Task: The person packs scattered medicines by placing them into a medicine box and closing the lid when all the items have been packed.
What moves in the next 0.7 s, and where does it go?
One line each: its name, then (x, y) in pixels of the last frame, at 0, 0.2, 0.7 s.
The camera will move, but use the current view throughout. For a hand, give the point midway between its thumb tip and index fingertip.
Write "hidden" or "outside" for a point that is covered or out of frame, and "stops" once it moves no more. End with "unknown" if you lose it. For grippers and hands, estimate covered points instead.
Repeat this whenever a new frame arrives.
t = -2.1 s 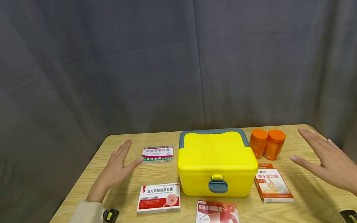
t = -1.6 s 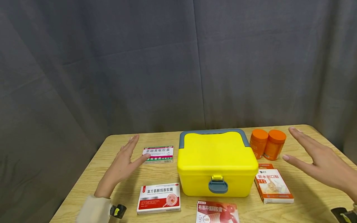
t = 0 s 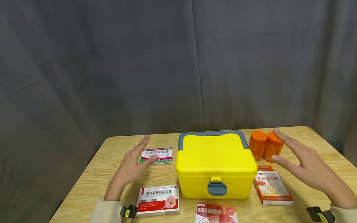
left hand: (155, 144) (157, 144) (161, 148)

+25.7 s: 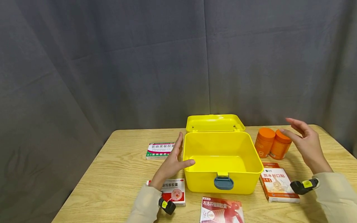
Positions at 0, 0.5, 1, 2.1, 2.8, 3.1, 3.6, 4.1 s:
orange medicine bottle: (281, 144) (281, 144) (281, 144) (281, 144) (282, 144) (284, 143) (286, 139) (288, 137)
right hand: (279, 123) (278, 130) (277, 132) (277, 134) (277, 134) (278, 131) (281, 128) (283, 125)

